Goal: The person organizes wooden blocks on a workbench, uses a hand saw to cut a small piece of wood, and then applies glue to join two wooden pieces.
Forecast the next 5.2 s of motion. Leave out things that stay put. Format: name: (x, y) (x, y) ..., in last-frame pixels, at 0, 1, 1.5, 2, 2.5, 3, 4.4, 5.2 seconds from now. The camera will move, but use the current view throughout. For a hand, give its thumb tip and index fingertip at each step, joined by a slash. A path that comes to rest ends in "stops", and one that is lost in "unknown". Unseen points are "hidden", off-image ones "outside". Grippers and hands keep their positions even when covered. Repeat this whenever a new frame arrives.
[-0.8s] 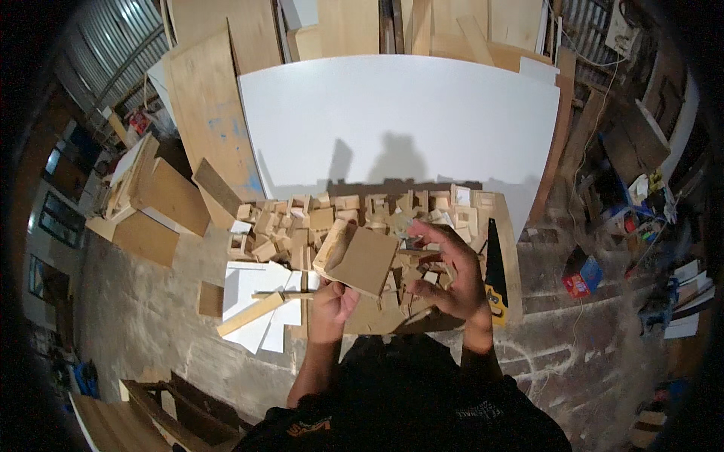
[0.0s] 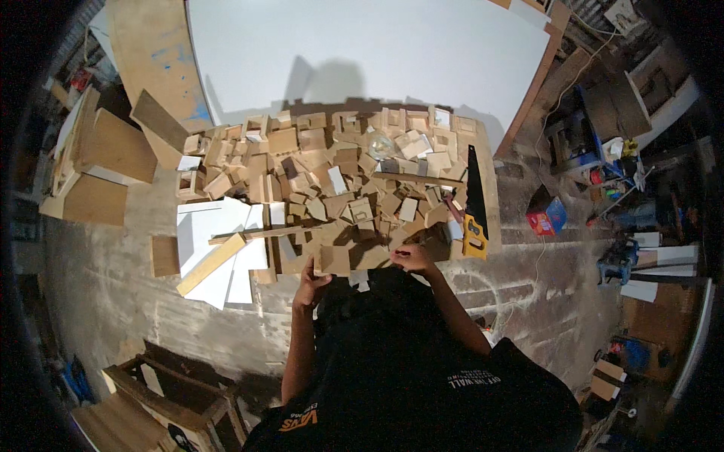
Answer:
small wooden box assembly: (334, 261) (343, 245) stops
left hand: (333, 276)/(321, 250) (340, 268)/(332, 264) (344, 269)/(318, 265) stops
right hand: (393, 257)/(395, 256) (352, 249)/(353, 249) (441, 196)/(444, 191) (440, 195)/(444, 187) (441, 218)/(444, 214) (435, 234)/(439, 229) (380, 236)/(381, 209) (365, 261)/(363, 228)

